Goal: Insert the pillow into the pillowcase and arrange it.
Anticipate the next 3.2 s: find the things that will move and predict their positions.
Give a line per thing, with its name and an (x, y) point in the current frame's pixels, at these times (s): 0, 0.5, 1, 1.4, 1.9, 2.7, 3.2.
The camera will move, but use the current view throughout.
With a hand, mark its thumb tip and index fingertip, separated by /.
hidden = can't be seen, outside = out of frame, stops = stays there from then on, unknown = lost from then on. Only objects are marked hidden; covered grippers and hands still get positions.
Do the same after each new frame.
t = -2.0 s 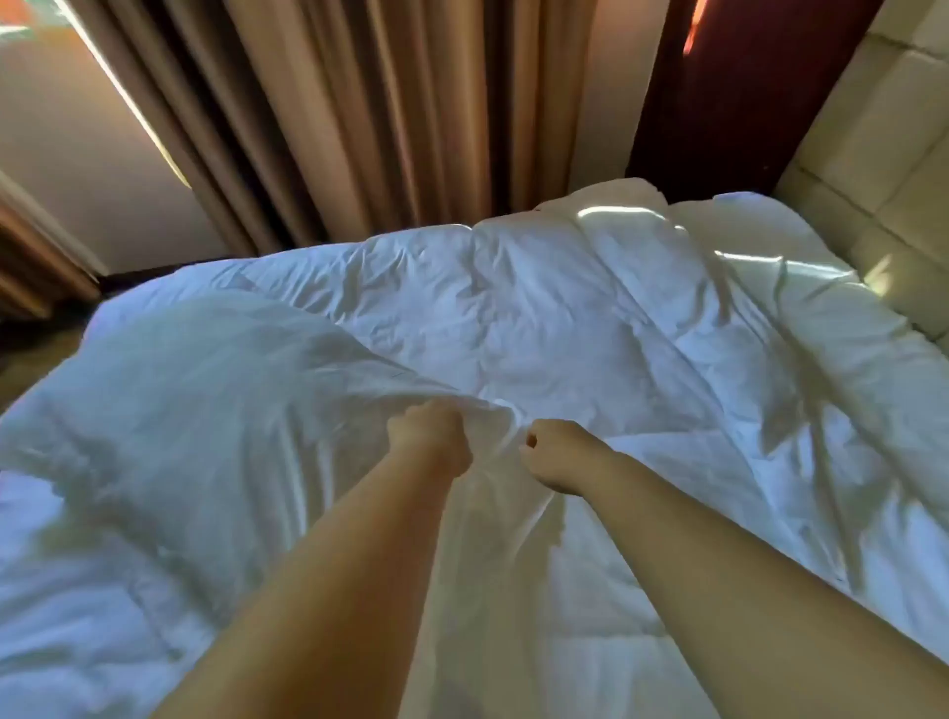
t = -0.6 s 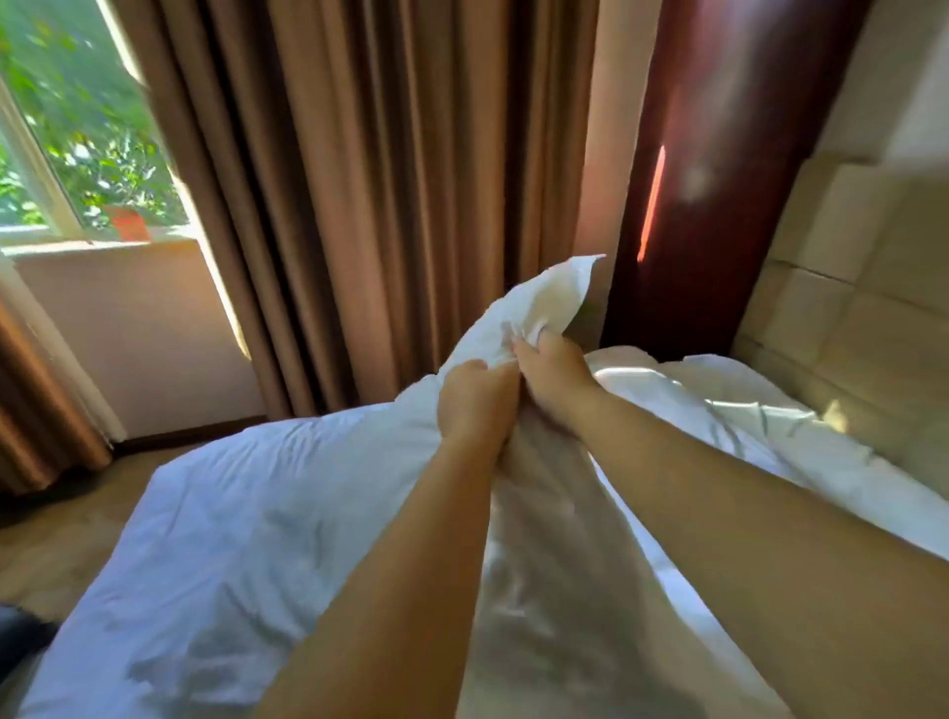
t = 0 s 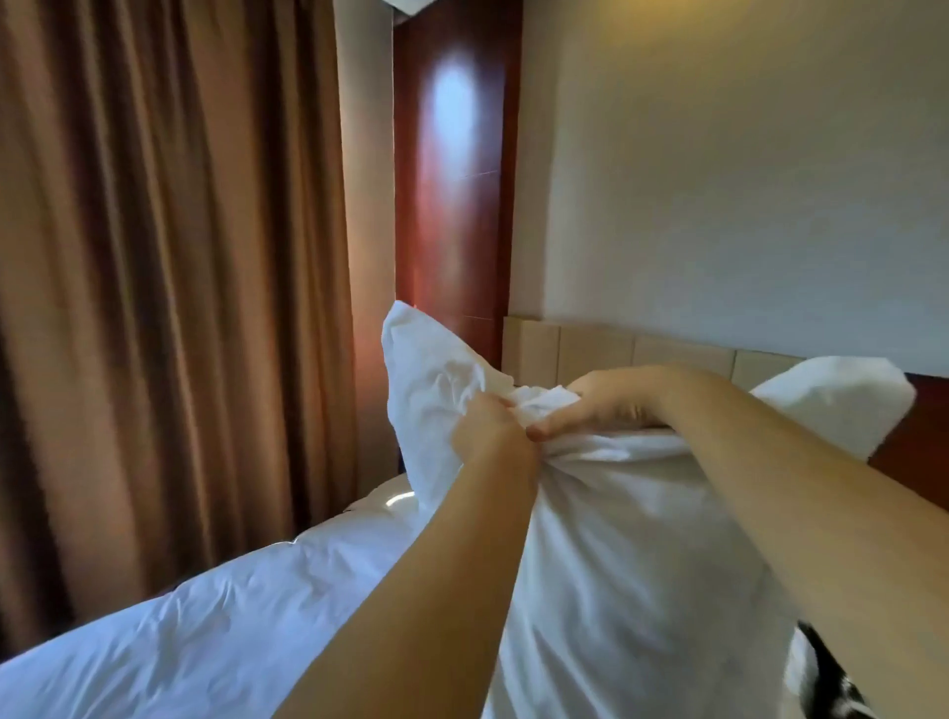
white pillow in pillowcase: (630, 571) (790, 676) (808, 673) (767, 573) (775, 468) (618, 397) (565, 400)
left hand: (503, 407)/(513, 407) (695, 491)/(662, 454) (706, 521)/(690, 517) (692, 466)/(687, 466) (699, 375)/(701, 376) (576, 324)/(581, 330) (529, 343)/(532, 346)
right hand: (527, 439)/(548, 441) (767, 537)/(747, 533) (801, 524)/(777, 521) (783, 475)/(771, 467) (778, 380)/(776, 380) (612, 344)/(610, 341) (562, 347)/(562, 349)

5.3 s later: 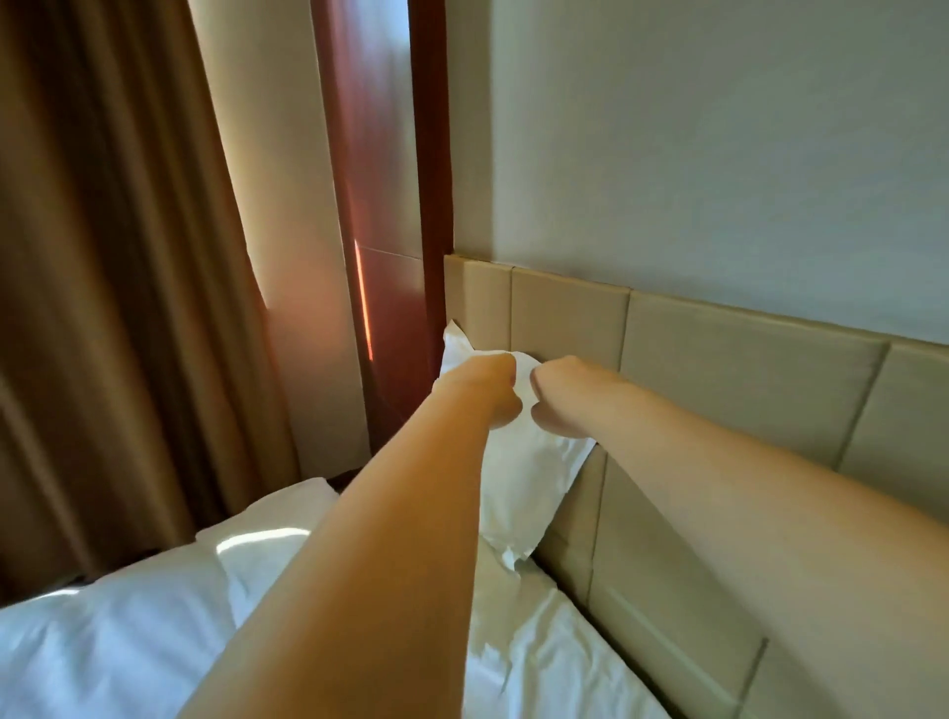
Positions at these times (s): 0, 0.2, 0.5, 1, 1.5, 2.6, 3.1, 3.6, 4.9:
white pillow in pillowcase: (512, 467) (512, 467) (512, 467) (512, 467) (512, 467) (512, 467) (512, 467) (474, 502) (444, 523)
left hand: (507, 392)/(507, 376) (578, 550)/(566, 506) outside unknown
right hand: (556, 405)/(551, 406) (638, 556)/(655, 565) outside unknown

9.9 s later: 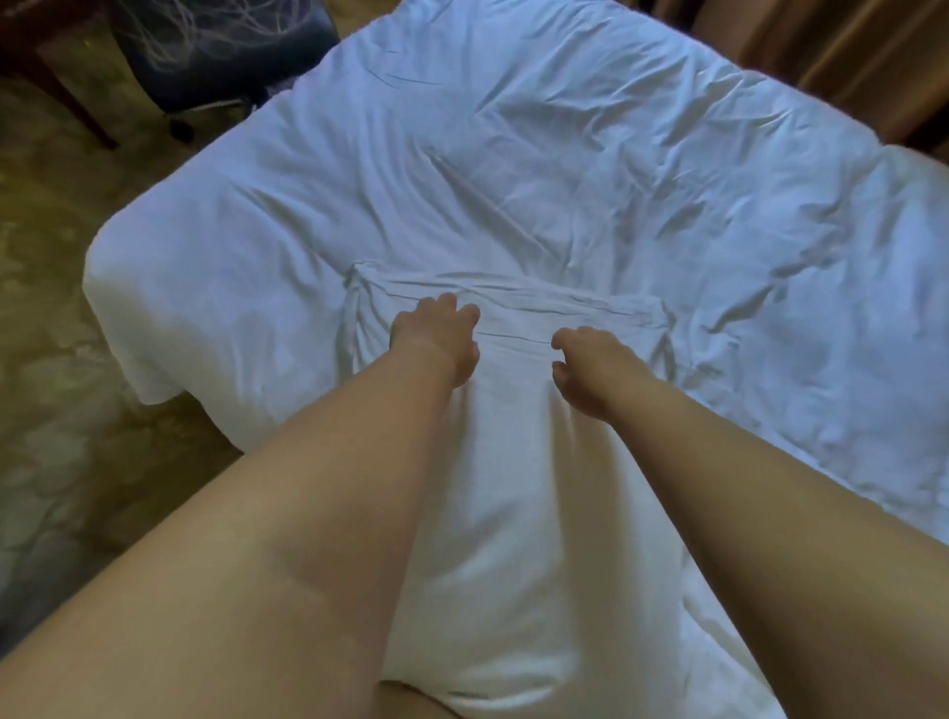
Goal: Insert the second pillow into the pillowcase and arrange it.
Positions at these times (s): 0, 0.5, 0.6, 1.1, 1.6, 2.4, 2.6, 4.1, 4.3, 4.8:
white pillow in pillowcase: (512, 497) (503, 487) (499, 497) (507, 501) (595, 464) (616, 643) (583, 565) (574, 557) (574, 557) (587, 541)
left hand: (467, 334)/(464, 315) (465, 310)/(454, 278) (464, 315)/(450, 283) (481, 340)/(470, 325) (929, 151)/(861, 3) outside outside (602, 581)/(625, 527) (582, 414)/(599, 394) (633, 376)/(622, 335)
right hand: (561, 358)/(560, 344) (525, 315)/(526, 268) (523, 319)/(519, 276) (557, 324)/(551, 320) outside outside outside (804, 672)/(810, 643) (726, 473)/(749, 461) (654, 382)/(686, 371)

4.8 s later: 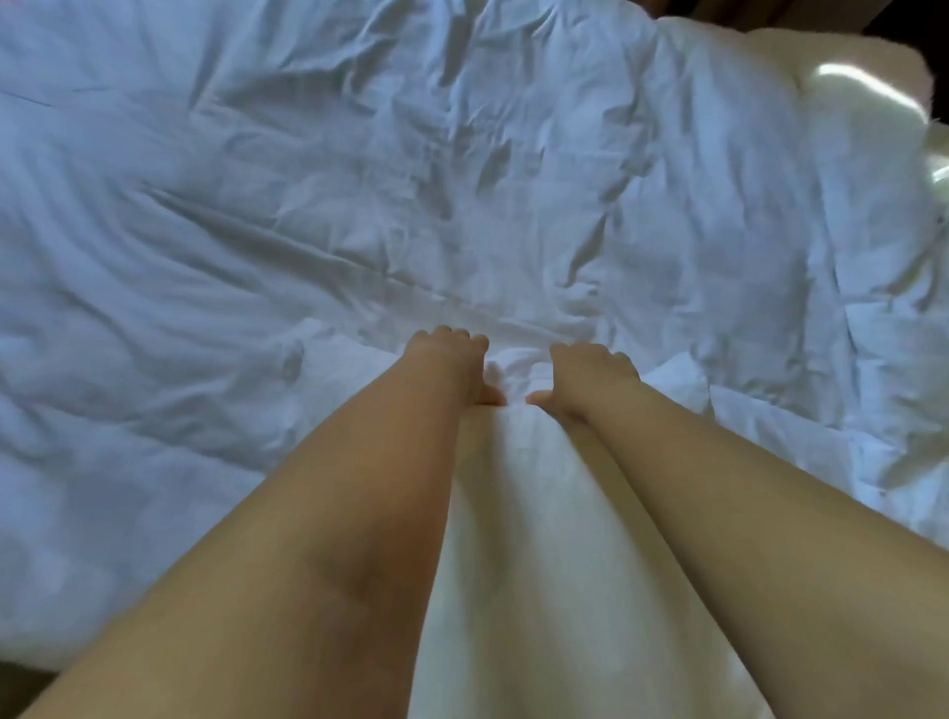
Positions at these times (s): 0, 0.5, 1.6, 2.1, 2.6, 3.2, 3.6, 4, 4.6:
white pillow in pillowcase: (534, 549) (534, 578) hidden hidden hidden outside outside outside outside
left hand: (503, 394)/(477, 343) (562, 440)/(494, 429) unknown
right hand: (528, 392)/(557, 360) (536, 436)/(552, 430) unknown

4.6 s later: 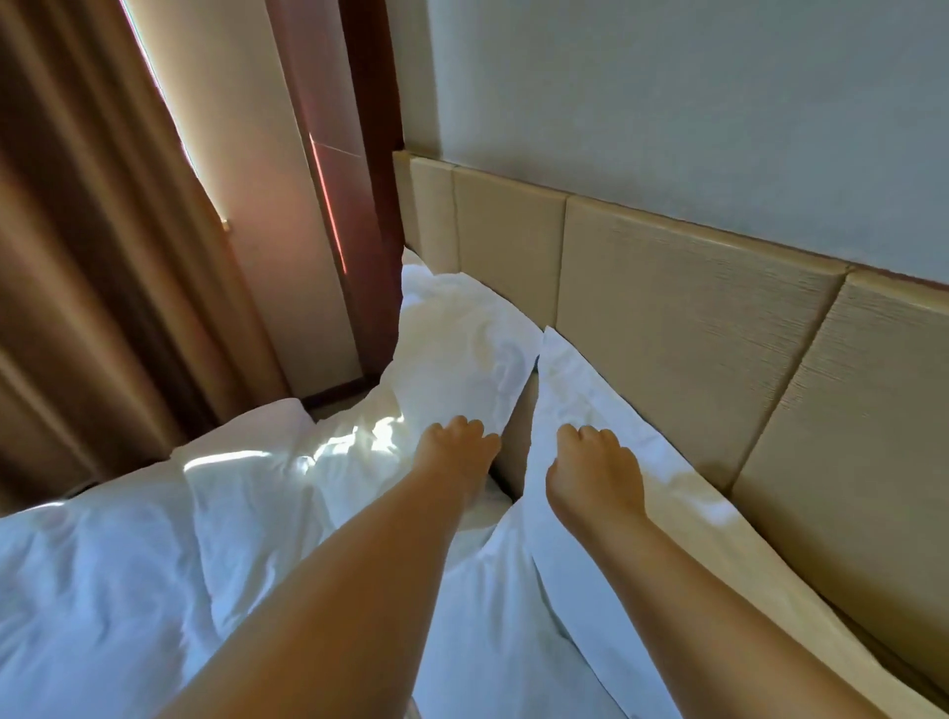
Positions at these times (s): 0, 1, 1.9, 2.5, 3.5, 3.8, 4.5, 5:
white pillow in pillowcase: (430, 393) (449, 397) (427, 401) (427, 401) (427, 401) (427, 401) (427, 401) (472, 426)
white pillow in pillowcase: (615, 608) (615, 608) (615, 608) (643, 622) (705, 641) (638, 607) (616, 599) (616, 599)
left hand: (475, 465)/(488, 436) (465, 315)/(471, 303) (494, 308)/(494, 285) (658, 460)/(680, 429) (757, 470)/(761, 467) (768, 485)/(777, 463) (361, 568)/(366, 548) (345, 587)/(359, 571)
right hand: (573, 454)/(574, 464) (483, 313)/(488, 313) (513, 328)/(513, 315) (719, 516)/(714, 508) (918, 567)/(894, 540) (845, 531)/(844, 515) (405, 552)/(420, 550) (367, 591)/(371, 588)

